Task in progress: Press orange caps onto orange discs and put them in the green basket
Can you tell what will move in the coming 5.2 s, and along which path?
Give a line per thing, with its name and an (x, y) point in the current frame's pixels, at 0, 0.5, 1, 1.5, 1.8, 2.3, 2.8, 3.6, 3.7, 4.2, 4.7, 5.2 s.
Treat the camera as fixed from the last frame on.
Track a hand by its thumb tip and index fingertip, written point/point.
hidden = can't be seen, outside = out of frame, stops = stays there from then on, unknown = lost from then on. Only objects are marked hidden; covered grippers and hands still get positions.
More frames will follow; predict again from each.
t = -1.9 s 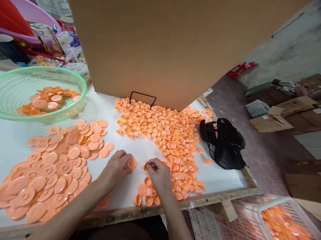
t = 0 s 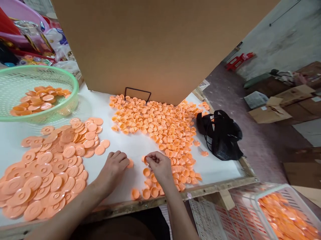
orange disc: (130, 163) (126, 162) (128, 157) (121, 158) (2, 87) hidden hidden hidden hidden hidden hidden hidden
orange cap: (146, 160) (129, 160) (130, 157) (122, 158) (2, 87) hidden hidden hidden hidden hidden hidden hidden
orange disc: hidden hidden hidden hidden hidden (114, 170) (121, 168) stops
orange disc: hidden hidden hidden hidden hidden hidden (117, 155) (129, 151) (128, 151) (137, 146) (136, 144) (136, 144)
orange cap: hidden hidden hidden (136, 181) (136, 181) (136, 185) (141, 175) (132, 150) (130, 150) (143, 147) (139, 145) (137, 144)
left hand: (126, 165)/(127, 169) (125, 162)/(128, 162) (128, 159)/(127, 162) (115, 154)/(119, 154) (18, 94)/(2, 87) (108, 175)/(110, 176) (115, 158)/(118, 154) (129, 153)/(130, 151) (129, 152)/(130, 150) (129, 151)/(131, 149) (135, 144)/(138, 140) (135, 145)/(137, 146)
right hand: (147, 157)/(146, 159) (134, 160)/(131, 162) (133, 159)/(131, 162) (135, 159)/(134, 161) (143, 173)/(140, 170) (138, 185)/(132, 177) (145, 174)/(140, 173) (136, 149)/(134, 150) (134, 149)/(133, 150) (142, 146)/(142, 148) (141, 144)/(140, 146) (139, 143)/(137, 147)

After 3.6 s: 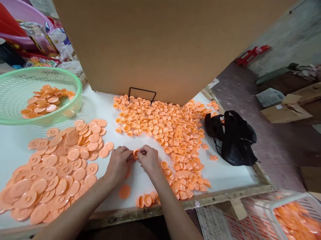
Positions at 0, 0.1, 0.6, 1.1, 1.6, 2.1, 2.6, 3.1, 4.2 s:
orange disc: (128, 172) (128, 172) (128, 172) (128, 172) (128, 172) (128, 172) (128, 176) (132, 163) (130, 159)
orange disc: (133, 155) (132, 155) (142, 150) (141, 148) (140, 148) (4, 90) hidden hidden hidden
orange cap: (136, 154) (135, 153) (148, 150) (144, 148) (142, 148) (7, 90) hidden hidden hidden
orange cap: hidden hidden (150, 171) (150, 171) (150, 171) (150, 174) (144, 168) (140, 165) (130, 159)
left hand: (133, 157)/(134, 154) (133, 156)/(135, 154) (134, 155)/(135, 153) (139, 148)/(142, 143) (139, 149)/(142, 150) (69, 110)/(68, 105) (126, 168)/(127, 171) (126, 165)/(127, 171) (129, 163)/(130, 165)
right hand: (140, 152)/(138, 153) (139, 153)/(137, 154) (147, 150)/(147, 151) (146, 147)/(145, 150) (144, 146)/(142, 150) (154, 172)/(150, 169) (146, 164)/(145, 166) (143, 163)/(142, 164) (132, 159)/(132, 163)

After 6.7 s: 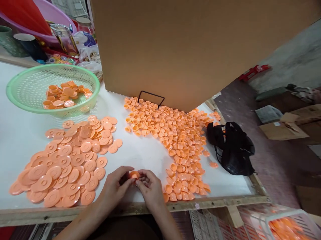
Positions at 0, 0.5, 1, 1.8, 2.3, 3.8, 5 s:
pile of orange discs: (69, 161) (69, 161) (69, 161) (75, 163) (81, 164) (85, 163) (85, 163)
orange disc: hidden hidden hidden hidden hidden (122, 147) (129, 133)
orange cap: hidden hidden hidden hidden hidden (137, 141) (130, 133)
left hand: (134, 177)/(135, 169) (137, 182)/(139, 173) (132, 175)/(134, 176) (107, 129)/(107, 118) (126, 167)/(126, 143) (123, 138)/(124, 131) (126, 135)/(128, 135)
right hand: (138, 180)/(137, 174) (139, 176)/(136, 172) (132, 176)/(131, 174) (145, 136)/(142, 130) (154, 143)/(148, 141) (140, 142)/(136, 140) (133, 135)/(131, 136)

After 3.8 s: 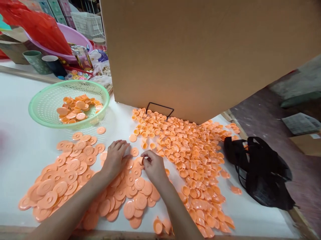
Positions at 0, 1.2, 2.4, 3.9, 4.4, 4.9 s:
orange disc: (128, 163) (136, 148) hidden hidden hidden hidden
orange cap: (144, 159) (137, 148) hidden hidden hidden hidden
orange disc: hidden hidden (129, 149) (99, 112) hidden hidden
orange cap: hidden hidden (147, 148) (100, 112) hidden hidden
orange cap: hidden hidden hidden (157, 142) (131, 150) (122, 148)
left hand: (129, 153)/(130, 145) (133, 150)/(135, 150) (129, 150)/(131, 145) (95, 114)/(97, 114) (119, 156)/(121, 154) (119, 150)/(121, 150)
right hand: (148, 159)/(143, 157) (140, 149)/(138, 151) (147, 146)/(145, 151) (154, 144)/(151, 140) (135, 150)/(132, 151) (124, 147)/(123, 148)

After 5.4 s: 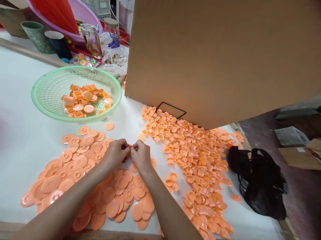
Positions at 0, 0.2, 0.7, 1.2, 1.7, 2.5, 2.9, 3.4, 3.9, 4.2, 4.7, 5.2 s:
orange disc: hidden hidden (139, 169) (138, 155) (128, 151) (115, 120) hidden hidden hidden hidden hidden hidden
orange cap: hidden hidden (167, 155) (149, 155) (130, 151) (116, 120) hidden hidden hidden hidden hidden hidden
orange disc: hidden hidden hidden hidden hidden (144, 154) (144, 154) (155, 161) (158, 157) (151, 145) hidden hidden
orange cap: hidden hidden hidden hidden hidden (164, 142) (165, 150) (158, 161) (159, 158) (152, 146) hidden hidden
orange disc: hidden hidden hidden hidden hidden hidden hidden hidden hidden hidden (140, 180) (151, 161)
orange cap: hidden hidden hidden hidden hidden hidden hidden hidden hidden (171, 177) (165, 174) (160, 167)
left hand: (129, 148)/(130, 150) (129, 148)/(130, 150) (138, 160)/(139, 160) (136, 158)/(138, 152) (127, 151)/(129, 148) (109, 122)/(109, 123) (142, 148)/(144, 147) (155, 161)/(155, 162) (156, 160)/(158, 162) (147, 144)/(150, 146) (137, 179)/(141, 178) (147, 164)/(149, 160)
right hand: (133, 147)/(132, 149) (136, 147)/(133, 148) (171, 155)/(167, 154) (150, 154)/(149, 155) (135, 149)/(132, 151) (160, 145)/(159, 143) (166, 148)/(166, 147) (159, 159)/(160, 160) (161, 159)/(160, 162) (171, 160)/(167, 156) (169, 170)/(164, 170) (162, 166)/(161, 162)

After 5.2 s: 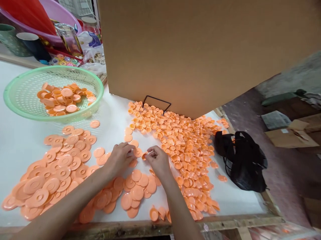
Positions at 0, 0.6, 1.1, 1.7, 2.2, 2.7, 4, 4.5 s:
orange disc: (137, 153) (137, 149) (133, 144) hidden hidden hidden hidden hidden
orange cap: (144, 157) (138, 149) (133, 145) hidden hidden hidden hidden hidden
orange cap: hidden hidden (152, 172) (141, 162) (136, 160) (137, 158) hidden hidden
orange disc: hidden hidden hidden hidden hidden hidden (129, 161) (133, 147)
orange cap: hidden hidden hidden hidden hidden hidden (147, 164) (136, 147)
left hand: (133, 156)/(136, 152) (136, 150)/(137, 151) (127, 143)/(131, 144) (131, 166)/(132, 164) (134, 162)/(135, 158) (133, 158)/(134, 162) (127, 159)/(131, 151) (130, 147)/(133, 150)
right hand: (147, 155)/(146, 153) (141, 151)/(137, 151) (150, 152)/(149, 149) (142, 160)/(142, 161) (138, 158)/(139, 160) (138, 158)/(138, 161) (148, 163)/(147, 165) (140, 147)/(139, 148)

